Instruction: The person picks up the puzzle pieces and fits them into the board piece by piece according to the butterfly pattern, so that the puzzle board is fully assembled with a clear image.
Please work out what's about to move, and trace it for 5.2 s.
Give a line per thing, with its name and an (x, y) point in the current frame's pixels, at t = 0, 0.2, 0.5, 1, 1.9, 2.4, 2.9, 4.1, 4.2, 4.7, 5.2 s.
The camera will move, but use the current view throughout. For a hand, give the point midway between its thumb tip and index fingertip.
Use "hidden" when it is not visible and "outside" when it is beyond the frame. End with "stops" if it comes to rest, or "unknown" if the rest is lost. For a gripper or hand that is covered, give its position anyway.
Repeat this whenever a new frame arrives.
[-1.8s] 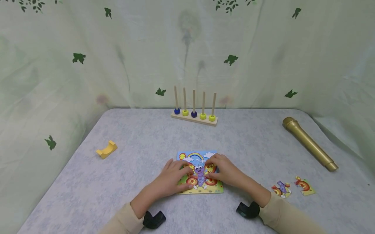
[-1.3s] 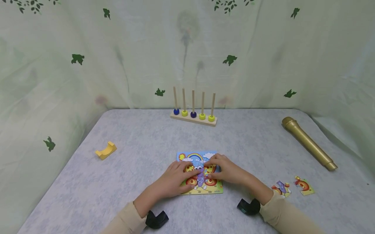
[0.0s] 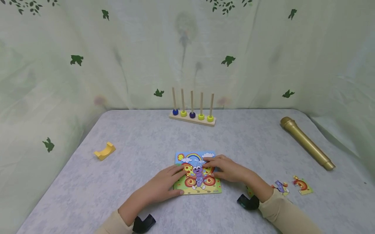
green corner puzzle piece: (250, 192) (250, 192) (250, 192) (250, 192) (250, 192) (254, 190) (253, 186) (184, 183) stops
left hand: (181, 181) (174, 183) (173, 183) unknown
right hand: (201, 171) (200, 171) (202, 169) (231, 165) (249, 186) (248, 189) (244, 185) (181, 182) (179, 181) (179, 180) (184, 180)

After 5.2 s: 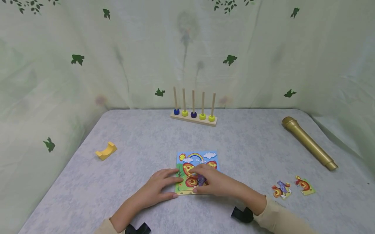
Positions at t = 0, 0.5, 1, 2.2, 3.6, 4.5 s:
purple butterfly body puzzle piece: (282, 190) (282, 190) (282, 190) (278, 192) (224, 178) (199, 182)
right hand: (186, 180) (235, 170) (267, 177) (270, 192) (214, 178) (189, 184)

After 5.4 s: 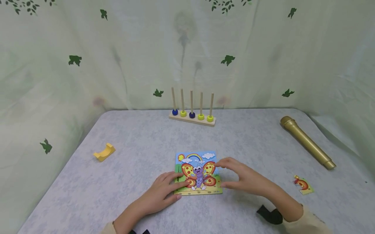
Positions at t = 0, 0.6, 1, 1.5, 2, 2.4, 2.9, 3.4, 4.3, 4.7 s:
red wing puzzle piece: (303, 185) (303, 185) (303, 185) (302, 184) (303, 188) (302, 189) (299, 187) (280, 180) (213, 180) (211, 181)
right hand: (212, 175) (276, 170) (288, 172) (290, 180) (291, 185) (287, 188) (285, 188) (269, 178) (206, 177) (204, 179)

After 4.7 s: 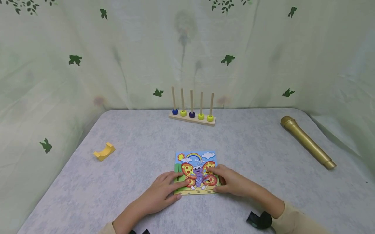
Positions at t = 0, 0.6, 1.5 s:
left hand: (181, 188) (197, 194) unknown

